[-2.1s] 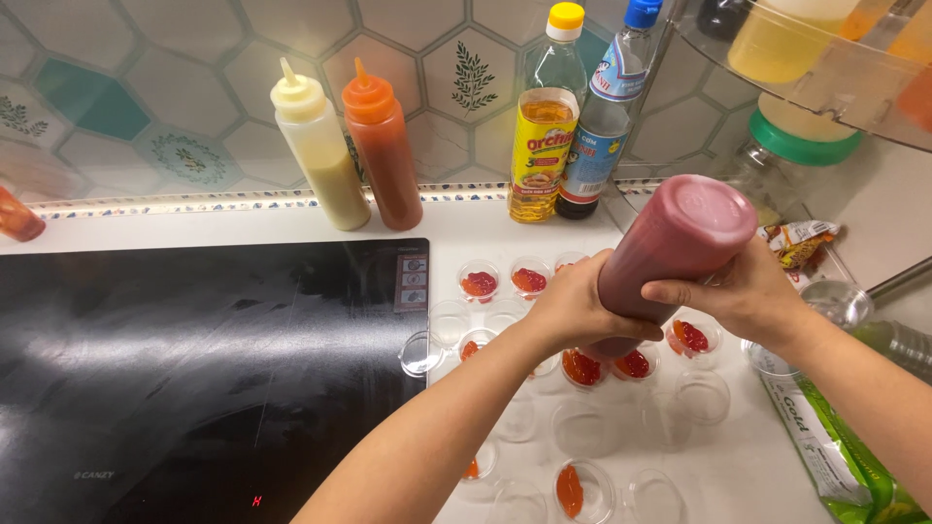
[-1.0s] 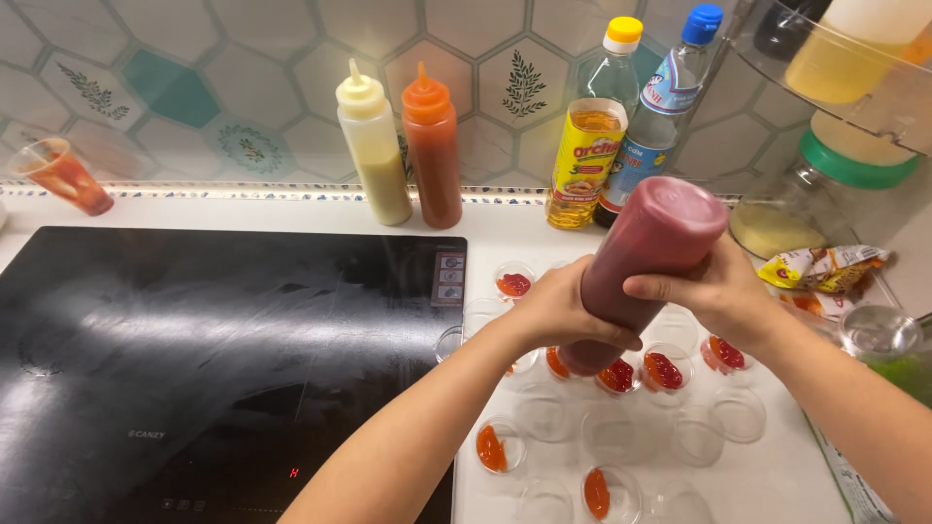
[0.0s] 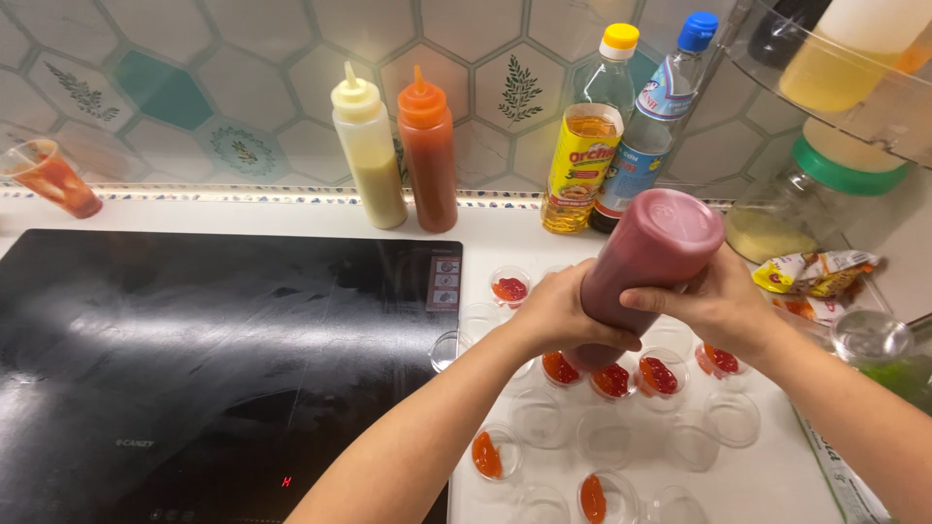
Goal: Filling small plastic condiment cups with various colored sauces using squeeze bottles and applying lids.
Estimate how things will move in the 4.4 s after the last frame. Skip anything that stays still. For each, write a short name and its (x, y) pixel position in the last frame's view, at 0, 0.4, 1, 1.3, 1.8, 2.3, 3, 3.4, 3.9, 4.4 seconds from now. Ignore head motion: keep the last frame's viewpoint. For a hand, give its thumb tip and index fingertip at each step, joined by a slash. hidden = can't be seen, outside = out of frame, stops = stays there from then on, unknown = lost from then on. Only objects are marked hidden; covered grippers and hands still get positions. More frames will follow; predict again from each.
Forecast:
dark red sauce squeeze bottle: (641, 277) (643, 268) (644, 273) (644, 267) (638, 238) (566, 273) (570, 272) (570, 267) (568, 260) (597, 282)
left hand: (632, 354)/(627, 279) (631, 350)/(623, 272) (637, 354)/(632, 276) (634, 348)/(626, 271) (624, 335)/(611, 251) (557, 350)/(552, 275) (563, 347)/(559, 272) (564, 343)/(558, 271) (559, 331)/(551, 264) (580, 392)/(568, 289)
right hand: (632, 300)/(645, 224) (632, 297)/(644, 225) (635, 299)/(643, 223) (635, 295)/(648, 217) (626, 273)/(629, 195) (554, 302)/(558, 231) (558, 295)/(565, 222) (558, 294)/(563, 221) (554, 291)/(561, 218) (587, 315)/(594, 236)

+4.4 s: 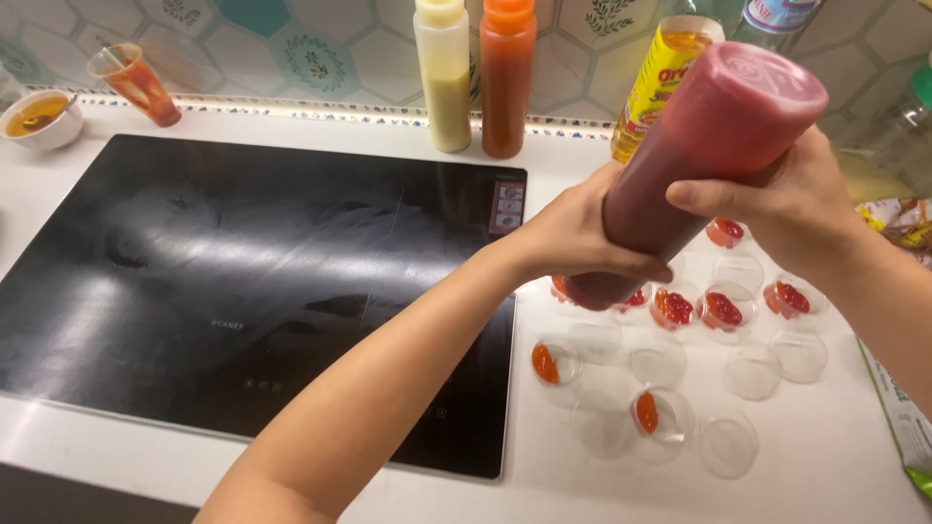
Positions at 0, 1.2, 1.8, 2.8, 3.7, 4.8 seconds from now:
dark red sauce squeeze bottle: (692, 167) (618, 263) (614, 261) (850, 337) (862, 347) (880, 338)
left hand: (660, 277)/(652, 183) (617, 343)/(610, 253) (607, 337)/(601, 252) (787, 423)/(794, 325) (786, 431)/(786, 339) (799, 431)/(800, 322)
right hand: (679, 198)/(695, 118) (616, 292)/(615, 200) (610, 288)/(619, 186) (815, 350)/(812, 249) (815, 366)/(829, 265) (832, 348)/(851, 249)

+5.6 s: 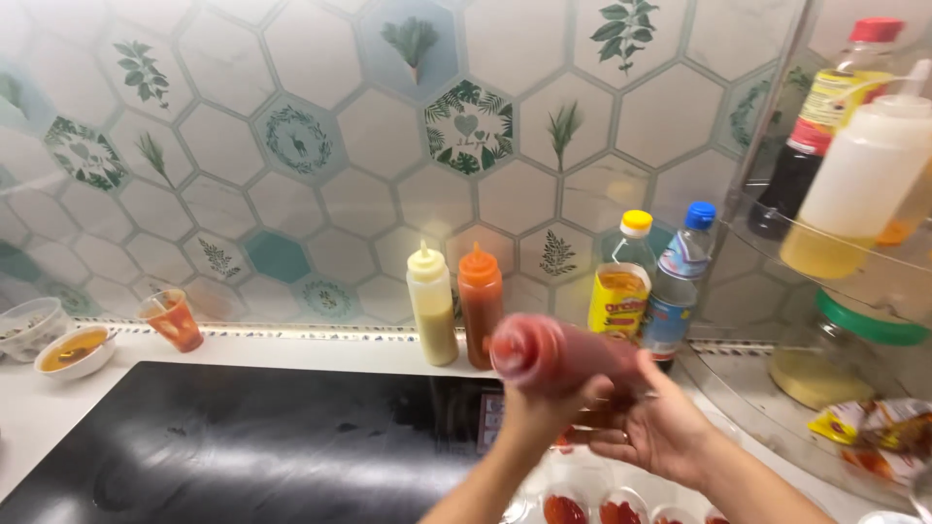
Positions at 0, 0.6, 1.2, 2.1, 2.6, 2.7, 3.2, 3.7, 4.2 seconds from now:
dark red sauce squeeze bottle: (565, 360) (543, 287) (538, 295) stops
pale yellow mayonnaise squeeze bottle: (433, 306) (433, 306) (426, 301) (772, 225) (715, 247) (775, 194) (759, 266) (655, 382) (651, 341)
left hand: (606, 390)/(574, 338) (568, 305)/(531, 283) (448, 301)/(414, 281) (541, 395)/(604, 427) (471, 368)/(508, 374) (474, 360)/(505, 365) (509, 353)/(523, 350) (582, 373)/(564, 341) (674, 402)/(654, 348)
right hand: (651, 348)/(591, 379) (541, 337)/(558, 323) (547, 365)/(547, 370) (587, 423)/(581, 378) (652, 308)/(663, 255) (692, 261)/(698, 222) (884, 206)/(858, 172) (652, 340)/(653, 312) (650, 311)/(640, 277)

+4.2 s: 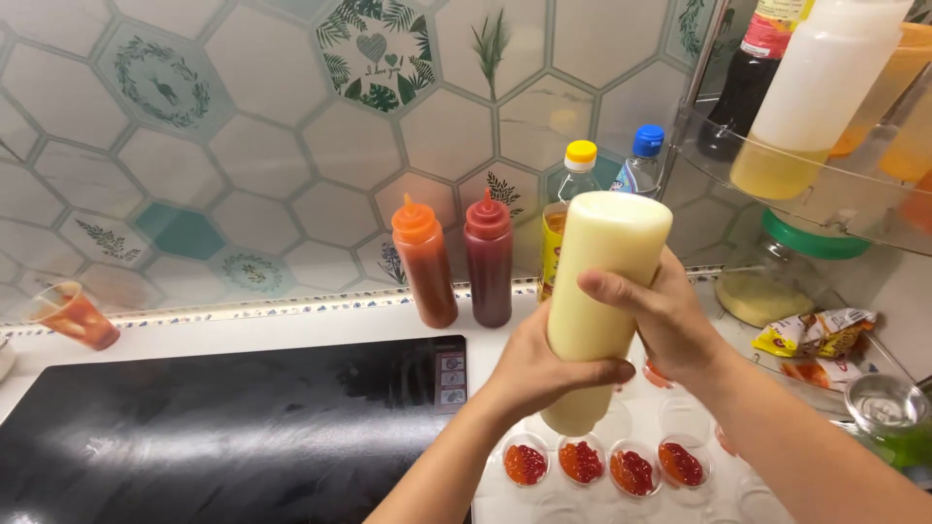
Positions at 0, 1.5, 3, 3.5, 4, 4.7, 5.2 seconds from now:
pale yellow mayonnaise squeeze bottle: (600, 306) (575, 175) (536, 289) (579, 244) (610, 286) (650, 245) (665, 287)
left hand: (624, 374)/(605, 309) (515, 290)/(488, 235) (543, 351)/(530, 300) (574, 331)/(555, 272) (608, 354)/(593, 303) (634, 333)/(612, 276) (652, 353)/(633, 301)
right hand: (596, 277)/(587, 232) (505, 253)/(509, 210) (525, 312)/(525, 279) (567, 269)/(565, 230) (598, 300)/(599, 266) (632, 273)/(633, 238) (648, 307)/(657, 271)

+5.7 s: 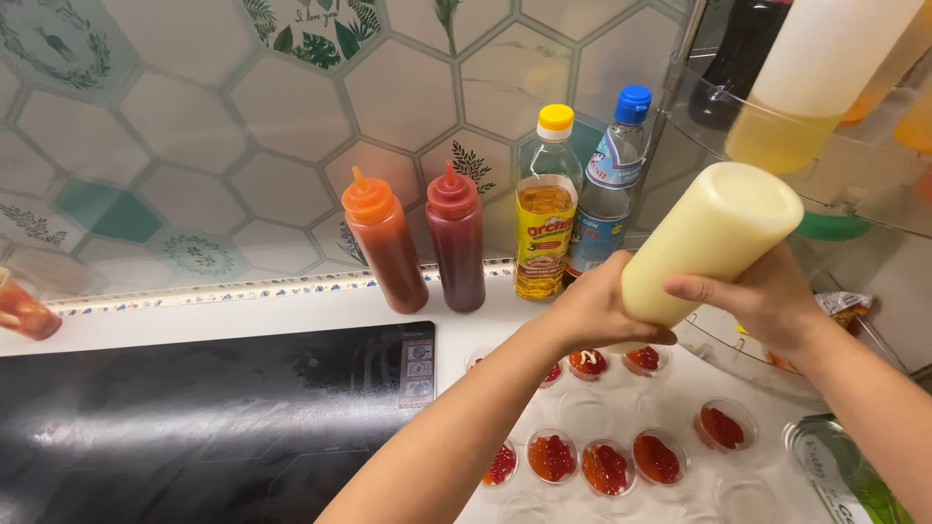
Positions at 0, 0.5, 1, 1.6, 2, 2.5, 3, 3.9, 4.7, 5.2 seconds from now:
pale yellow mayonnaise squeeze bottle: (702, 247) (730, 271) (764, 264) (843, 338) (873, 349) (901, 343) (785, 394) (715, 404) (693, 355) (626, 372)
left hand: (670, 343)/(648, 271) (704, 352)/(687, 284) (726, 353)/(704, 284) (814, 432)/(796, 337) (832, 442)/(817, 350) (839, 461)/(834, 347) (747, 488)/(732, 394) (685, 498)/(673, 403) (661, 475)/(651, 363) (604, 466)/(594, 374)
right hand: (673, 285)/(680, 242) (704, 296)/(716, 250) (726, 305)/(740, 256) (815, 364)/(830, 319) (838, 381)/(857, 327) (864, 383)/(865, 324) (756, 430)/(769, 375) (694, 439)/(702, 386) (668, 401)/(673, 337) (600, 409)/(607, 353)

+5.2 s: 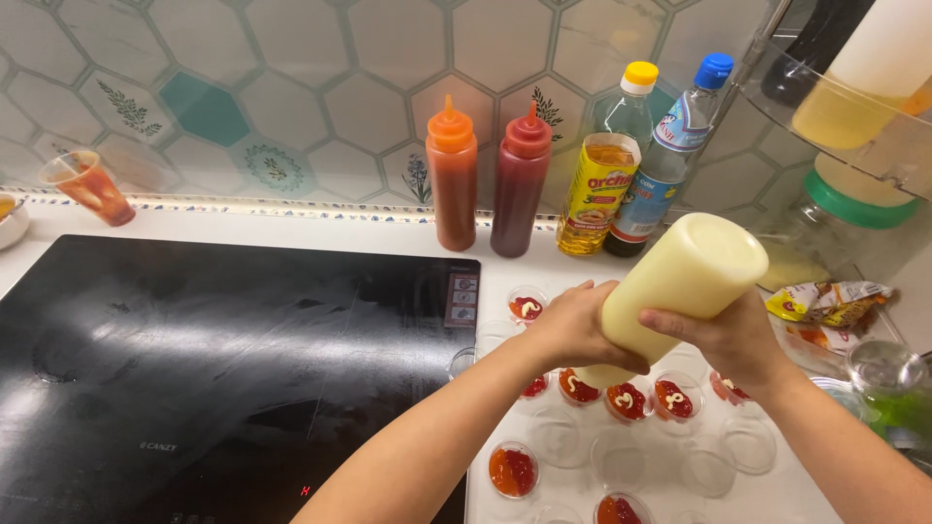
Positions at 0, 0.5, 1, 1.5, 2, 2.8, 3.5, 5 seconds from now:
pale yellow mayonnaise squeeze bottle: (671, 295) (702, 267) (602, 290) (627, 278) (589, 349) (619, 359) (737, 439) (391, 208)
left hand: (639, 375)/(636, 303) (661, 366)/(656, 285) (576, 364)/(569, 299) (595, 371)/(588, 292) (573, 457)/(568, 358) (593, 471)/(596, 367) outside/(709, 441) (422, 220)/(395, 193)
right hand: (647, 320)/(657, 277) (678, 305)/(683, 253) (580, 315)/(590, 268) (602, 317)/(608, 264) (574, 378)/(574, 319) (603, 393)/(600, 331) (718, 469)/(719, 394) (570, 293)/(556, 304)

